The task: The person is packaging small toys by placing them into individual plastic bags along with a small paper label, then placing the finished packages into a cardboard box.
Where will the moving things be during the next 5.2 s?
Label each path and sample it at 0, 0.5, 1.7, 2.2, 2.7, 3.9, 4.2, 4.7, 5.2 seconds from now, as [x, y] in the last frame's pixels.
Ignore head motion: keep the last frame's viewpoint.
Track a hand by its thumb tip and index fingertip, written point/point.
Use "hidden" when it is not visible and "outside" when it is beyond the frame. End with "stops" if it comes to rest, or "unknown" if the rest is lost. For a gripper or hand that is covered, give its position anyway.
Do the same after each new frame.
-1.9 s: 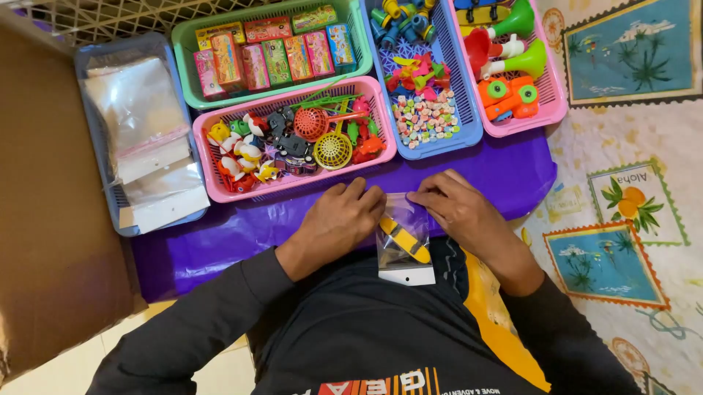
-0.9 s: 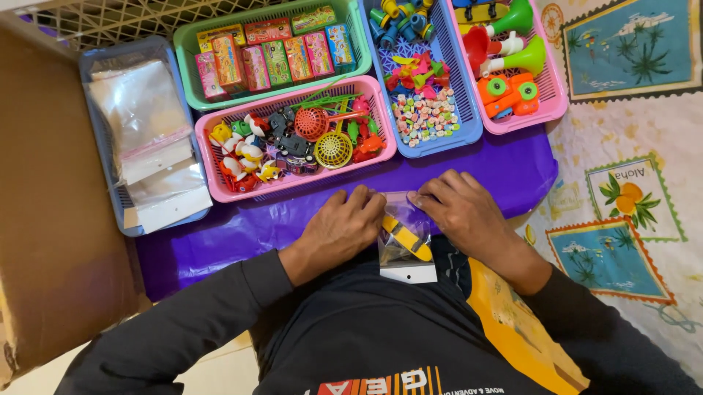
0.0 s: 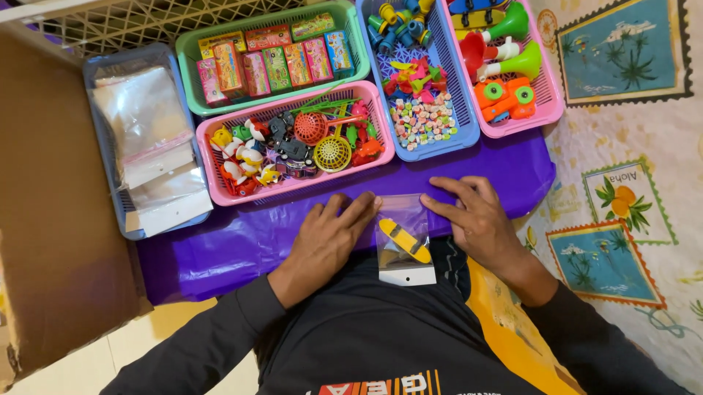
clear bag with yellow toy skateboard: [404, 240] [404, 240] [399, 240] [403, 231] [401, 233] [362, 217] [365, 219] [363, 222] [320, 233]
left hand: [357, 223]/[375, 207] [358, 223]/[375, 207] [363, 223]/[367, 190] [378, 232]/[380, 198] [381, 212]/[378, 193] [340, 202]/[350, 206] [340, 204]/[354, 207] [344, 207]/[349, 212] [257, 221]/[276, 213]
right hand: [458, 200]/[421, 201] [455, 214]/[403, 201] [450, 207]/[414, 200] [448, 205]/[408, 199] [407, 198]/[415, 190] [363, 200]/[362, 183] [368, 200]/[368, 203] [355, 204]/[359, 217] [314, 256]/[312, 238]

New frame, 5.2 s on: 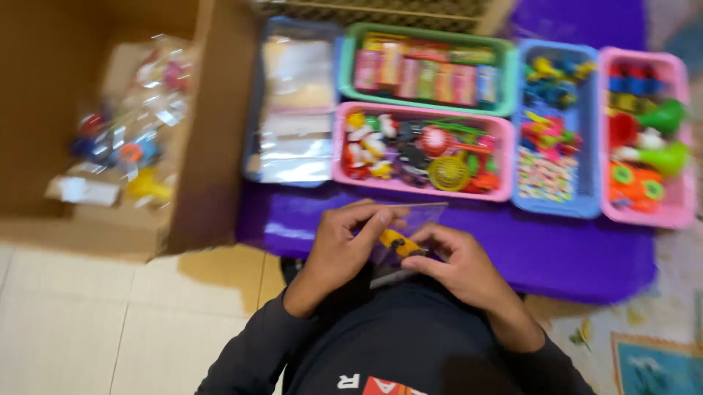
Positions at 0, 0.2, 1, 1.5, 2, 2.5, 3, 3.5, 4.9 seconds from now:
clear bag with yellow toy skateboard: [402, 244] [373, 242] [121, 176] stops
long clear bag with white header: hidden hidden hidden hidden hidden [271, 147] [274, 145] [274, 145] [271, 164]
bunch of clear bags with white headers: [298, 151] [298, 151] [298, 151] [298, 151] [298, 151] [298, 151] [298, 151] [298, 151] [277, 162]
left hand: [389, 212]/[406, 211] [306, 219]/[302, 195] [136, 226]/[134, 255] [144, 225]/[146, 242] [239, 230]/[231, 211] [272, 202]/[245, 174] [267, 177]/[249, 156] [267, 166]/[250, 147] [295, 195]/[280, 186]
right hand: [404, 263]/[405, 245] [371, 260]/[372, 228] [100, 107]/[95, 89] [287, 188]/[279, 162] [279, 191]/[282, 174] [283, 179]/[282, 177] [292, 161]/[284, 160] [288, 166]/[289, 164] [289, 215]/[288, 214]

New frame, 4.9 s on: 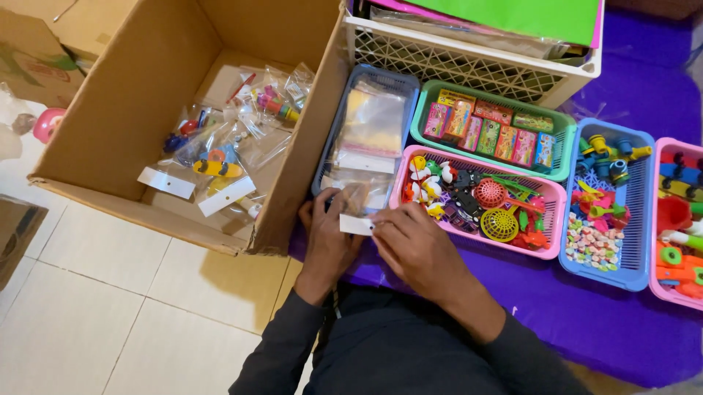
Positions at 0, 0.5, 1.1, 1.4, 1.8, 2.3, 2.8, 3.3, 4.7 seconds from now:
long clear bag with white header: [364, 187] [454, 214] [490, 202] [496, 204] [558, 247] [487, 274] [475, 279] [499, 246] [451, 230]
bunch of clear bags with white headers: [354, 184] [359, 195] [362, 193] [362, 183] [371, 188] [374, 183] [351, 186] stops
left hand: [371, 217]/[358, 207] [369, 217]/[356, 204] [388, 223]/[343, 195] [382, 194]/[359, 146] [372, 168]/[375, 147] [376, 175]/[386, 153] [452, 255]/[465, 228] [488, 254]/[489, 244] [435, 213]/[437, 213]
right hand: [369, 234]/[369, 234] [512, 233]/[512, 233] [547, 217]/[547, 215] [553, 223]/[555, 218] [626, 270]/[616, 232] [559, 283]/[558, 288] [527, 295]/[530, 297] [561, 252]/[537, 241] [470, 282]/[463, 263]

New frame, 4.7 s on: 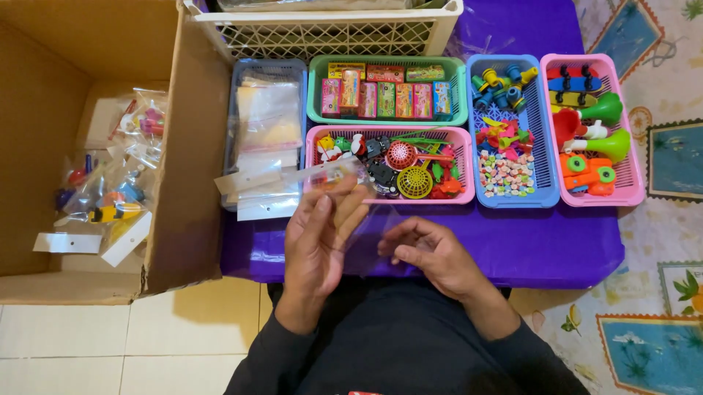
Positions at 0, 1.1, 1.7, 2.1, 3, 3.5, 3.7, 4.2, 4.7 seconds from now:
long clear bag with white header: [349, 208] [362, 212] [349, 224] [352, 225] [310, 229] [311, 224] [299, 217] [308, 222] [314, 215]
left hand: [328, 197]/[332, 197] [389, 228]/[383, 219] [371, 225]/[344, 172] [356, 227]/[314, 163] [340, 218]/[295, 181] [337, 219]/[307, 180] [338, 214]/[339, 188] [338, 217]/[308, 173] [358, 217]/[340, 182]
right hand: [393, 250]/[385, 233] [395, 256]/[410, 238] [402, 252]/[397, 245] [399, 247]/[401, 240] [353, 264]/[339, 243] [343, 262]/[329, 249] [344, 264]/[326, 249] [359, 265]/[333, 249] [352, 267]/[340, 256]

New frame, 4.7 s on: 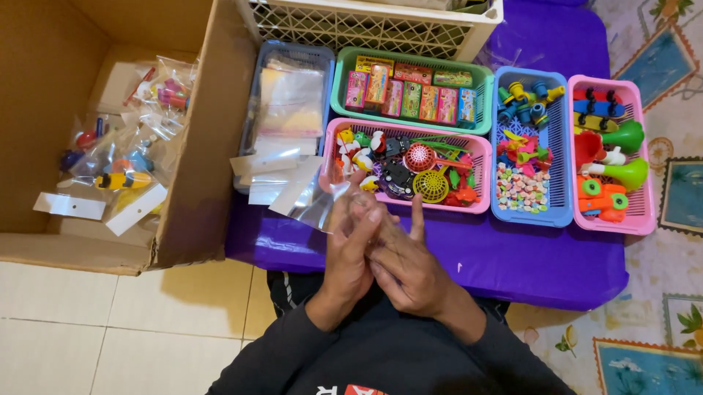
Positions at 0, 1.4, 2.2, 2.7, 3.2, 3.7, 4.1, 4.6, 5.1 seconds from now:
long clear bag with white header: [335, 205] [349, 207] [332, 221] [370, 231] [385, 233] [387, 239] stops
small orange printed box: [377, 84] [377, 84] [377, 84] [377, 84] [377, 84] [377, 84] [377, 84] [386, 164] [406, 223]
left hand: [380, 213]/[363, 176] [380, 216]/[365, 172] [349, 204]/[336, 175] [352, 231]/[318, 182] [374, 258]/[356, 223] [381, 218]/[384, 196] [386, 209]/[389, 187] [378, 198]/[365, 153] [412, 232]/[413, 212]
right hand: [368, 263]/[356, 250] [380, 254]/[360, 235] [385, 258]/[359, 237] [436, 261]/[419, 255] [442, 263]/[432, 251] [441, 205]/[432, 200] [372, 112]/[387, 49] [366, 196]/[399, 126] [439, 225]/[432, 199]

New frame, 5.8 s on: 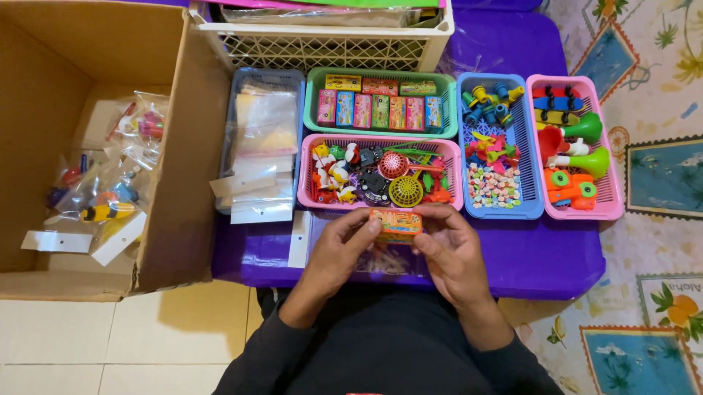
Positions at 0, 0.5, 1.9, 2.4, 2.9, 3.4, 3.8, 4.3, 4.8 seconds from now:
small orange printed box: [397, 226] [400, 225] [398, 230] [400, 233] [398, 227] [393, 240] [393, 232] [398, 241] [388, 239]
left hand: [382, 218]/[393, 213] [394, 245]/[386, 194] [392, 248]/[386, 211] [390, 247]/[382, 209] [387, 241]/[381, 209] [401, 246]/[394, 218] [395, 246]/[389, 219] [392, 246]/[396, 221] [399, 258]/[381, 219]
right hand: [414, 235]/[414, 209] [415, 237]/[420, 202] [416, 243]/[425, 216] [411, 246]/[422, 214] [420, 242]/[417, 202] [410, 247]/[391, 212] [412, 246]/[409, 210] [407, 257]/[417, 225] [407, 257]/[420, 217]

